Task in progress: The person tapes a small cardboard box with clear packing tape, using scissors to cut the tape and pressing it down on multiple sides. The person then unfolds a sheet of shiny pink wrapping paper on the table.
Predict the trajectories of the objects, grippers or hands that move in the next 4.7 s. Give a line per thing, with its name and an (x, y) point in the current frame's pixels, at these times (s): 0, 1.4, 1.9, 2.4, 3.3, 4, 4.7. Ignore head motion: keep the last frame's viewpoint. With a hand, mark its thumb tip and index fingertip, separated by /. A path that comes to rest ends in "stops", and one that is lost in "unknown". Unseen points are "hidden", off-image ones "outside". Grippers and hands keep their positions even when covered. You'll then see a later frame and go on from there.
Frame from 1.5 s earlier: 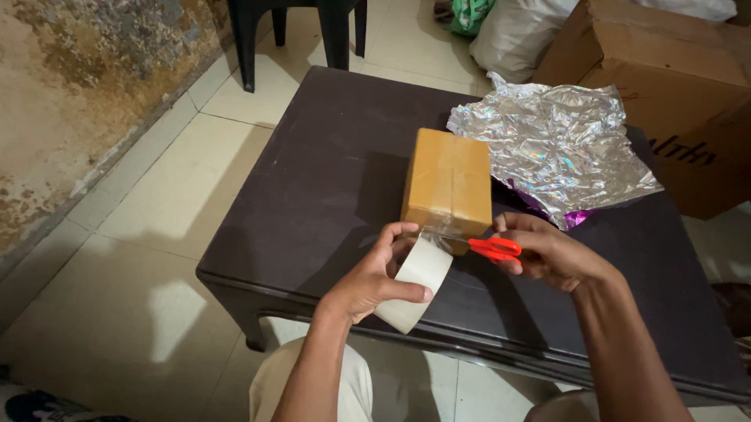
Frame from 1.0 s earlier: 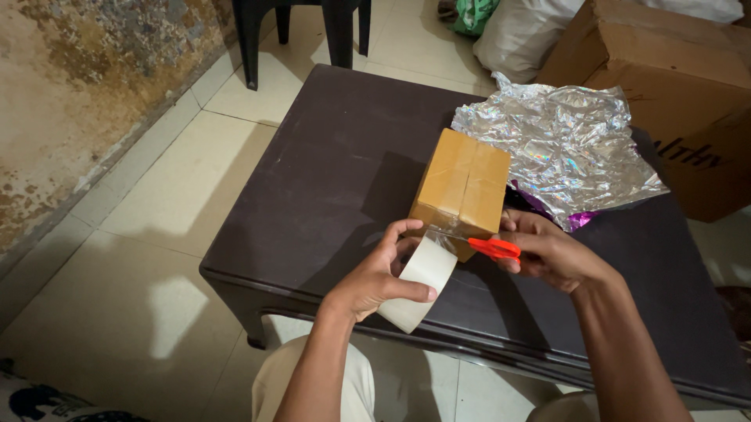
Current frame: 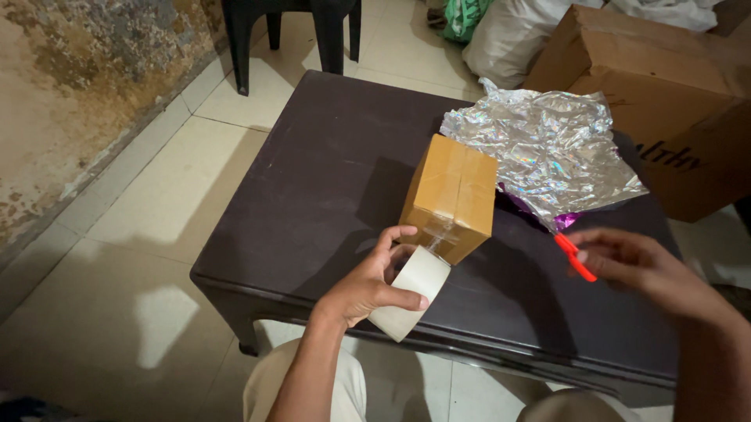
small cardboard box: (451, 197) (451, 197) (448, 193) (451, 192) (433, 222) (462, 233) (467, 230)
roll of clear packing tape: (407, 292) (414, 288) (402, 287) (403, 286) (379, 291) (391, 290) (389, 297)
red-handled scissors: (568, 250) (571, 287) (580, 294) stops
left hand: (421, 307)/(414, 230) (430, 303)/(414, 223) (422, 294)/(400, 220) (422, 294)/(400, 220) (377, 299)/(366, 218) (397, 300)/(386, 220) (403, 310)/(389, 226)
right hand: (590, 262)/(572, 251) (586, 303)/(591, 284) (449, 235)/(466, 193) (431, 225)/(471, 196) (453, 263)/(459, 211) (474, 282)/(459, 172) (502, 278)/(471, 203)

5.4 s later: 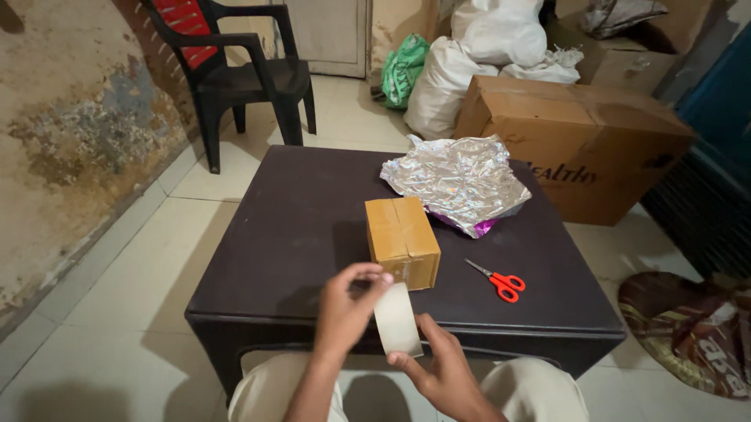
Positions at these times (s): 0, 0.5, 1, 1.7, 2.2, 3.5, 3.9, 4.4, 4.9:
roll of clear packing tape: (397, 321) (410, 324) (415, 323) (420, 306) (426, 304) (424, 328) (424, 329) (425, 327) (417, 305)
left hand: (386, 279)/(381, 274) (399, 293)/(398, 291) (402, 274)/(400, 274) (404, 234)/(400, 234) (413, 233)/(401, 234) (402, 258)/(403, 250) (407, 248)/(403, 248) (407, 245)/(405, 240) (405, 222)/(405, 217)
right hand: (387, 356)/(400, 328) (400, 359)/(417, 337) (408, 355)/(416, 336) (413, 309)/(424, 286) (419, 322)/(445, 274) (414, 351)/(419, 318) (413, 354)/(420, 322) (415, 343)/(428, 311) (402, 290)/(429, 272)

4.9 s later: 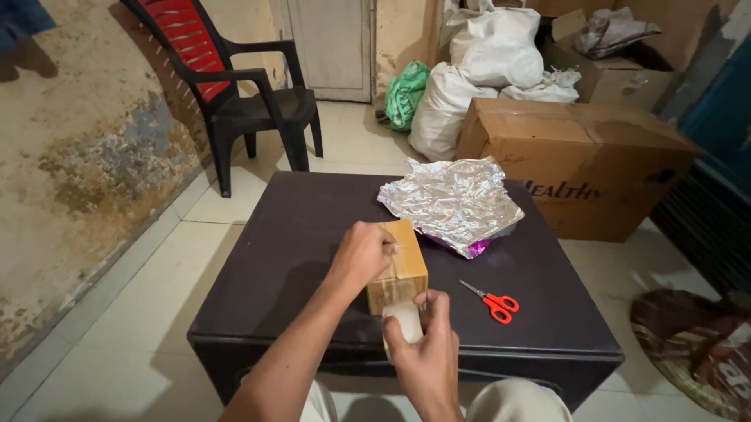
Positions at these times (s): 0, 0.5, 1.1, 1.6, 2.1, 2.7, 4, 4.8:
roll of clear packing tape: (404, 331) (405, 312) (407, 314) (406, 315) (408, 317) (410, 322) (407, 331) (412, 334)
left hand: (398, 246)/(398, 242) (394, 241)/(388, 241) (396, 245)/(388, 245) (394, 246)/(388, 244) (398, 250)/(387, 243) (385, 239)/(382, 236) (409, 291)/(395, 251) (413, 295)/(398, 251)
right hand: (389, 315)/(417, 297) (391, 290)/(423, 280) (392, 293)/(427, 282) (389, 289)/(425, 284) (394, 295)/(429, 284) (396, 298)/(431, 292) (397, 305)/(425, 303) (409, 319)/(433, 304)

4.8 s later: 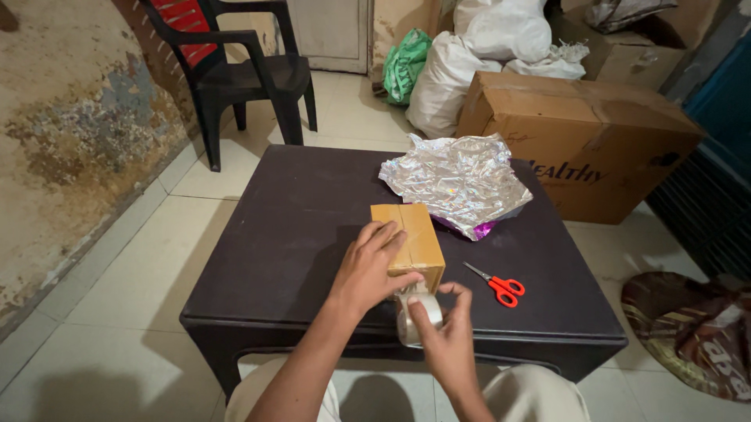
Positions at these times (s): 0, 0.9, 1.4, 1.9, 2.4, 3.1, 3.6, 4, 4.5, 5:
roll of clear packing tape: (418, 319) (422, 317) (424, 336) (422, 335) (421, 337) (417, 331) (417, 327) (417, 325) (413, 325) (400, 316)
red-handled scissors: (498, 285) (498, 285) (498, 285) (498, 285) (498, 285) (498, 285) (498, 285) (498, 285) (492, 286) (485, 272)
left hand: (418, 279)/(402, 233) (420, 280)/(404, 234) (416, 277)/(385, 229) (410, 327)/(412, 293) (413, 325)/(422, 306) (413, 322)/(422, 304) (410, 319)/(420, 301) (412, 316)/(419, 298) (408, 312)/(416, 298) (396, 306)/(401, 291)
right hand: (414, 303)/(438, 288) (424, 308)/(444, 293) (424, 316)/(444, 297) (424, 313)/(444, 292) (442, 300)/(451, 293) (409, 280)/(423, 242) (408, 282)/(427, 242) (518, 274)/(516, 263) (507, 297)/(505, 277) (496, 291)/(489, 277)

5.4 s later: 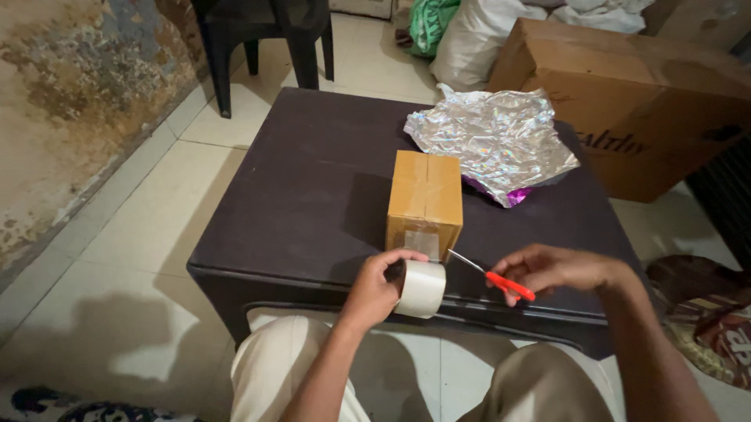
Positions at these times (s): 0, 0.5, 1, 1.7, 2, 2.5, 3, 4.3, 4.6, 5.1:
red-handled scissors: (496, 279) (480, 247) (477, 242) (477, 242) (477, 244) (474, 243) (473, 243) (503, 248) (488, 246) (462, 245)
right hand: (515, 294)/(489, 284) (497, 248)/(485, 261) (492, 240)/(479, 253) (493, 239)/(478, 253) (494, 244)/(479, 252) (493, 240)/(479, 251) (493, 240)/(477, 251) (532, 245)/(505, 261) (511, 241)/(494, 258) (484, 238)/(472, 256)

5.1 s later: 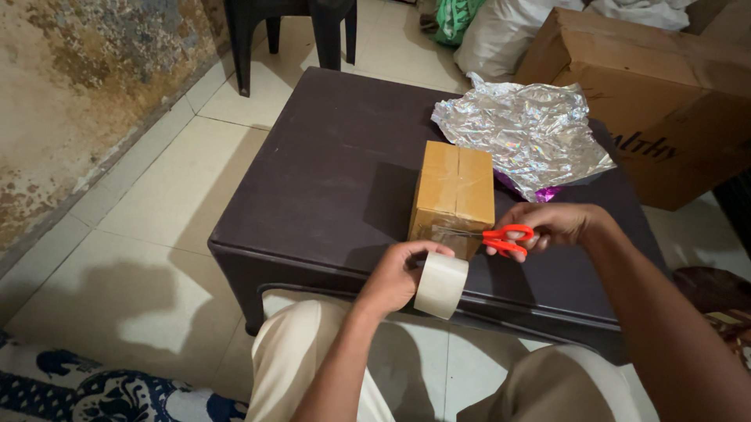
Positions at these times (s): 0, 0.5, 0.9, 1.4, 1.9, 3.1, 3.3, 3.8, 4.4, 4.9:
small cardboard box: (453, 198) (453, 198) (453, 198) (453, 198) (453, 198) (453, 198) (471, 204) (472, 203) (466, 200) (475, 198)
roll of clear packing tape: (440, 285) (441, 285) (440, 285) (441, 285) (441, 297) (413, 269) stops
red-handled scissors: (493, 238) (487, 238) (488, 240) (489, 234) (512, 244) (595, 274) stops
left hand: (445, 274)/(451, 257) (445, 273)/(452, 257) (446, 272)/(453, 258) (444, 275)/(453, 259) (447, 285)/(456, 273) (415, 259)/(423, 242) stops
right hand: (511, 234)/(494, 252) (508, 236)/(491, 254) (511, 241)/(489, 250) (511, 228)/(494, 249) (528, 238)/(510, 241) (539, 255)/(553, 223) (478, 233)/(477, 196) (470, 233)/(485, 194) (497, 236)/(481, 196) (465, 224)/(518, 189)

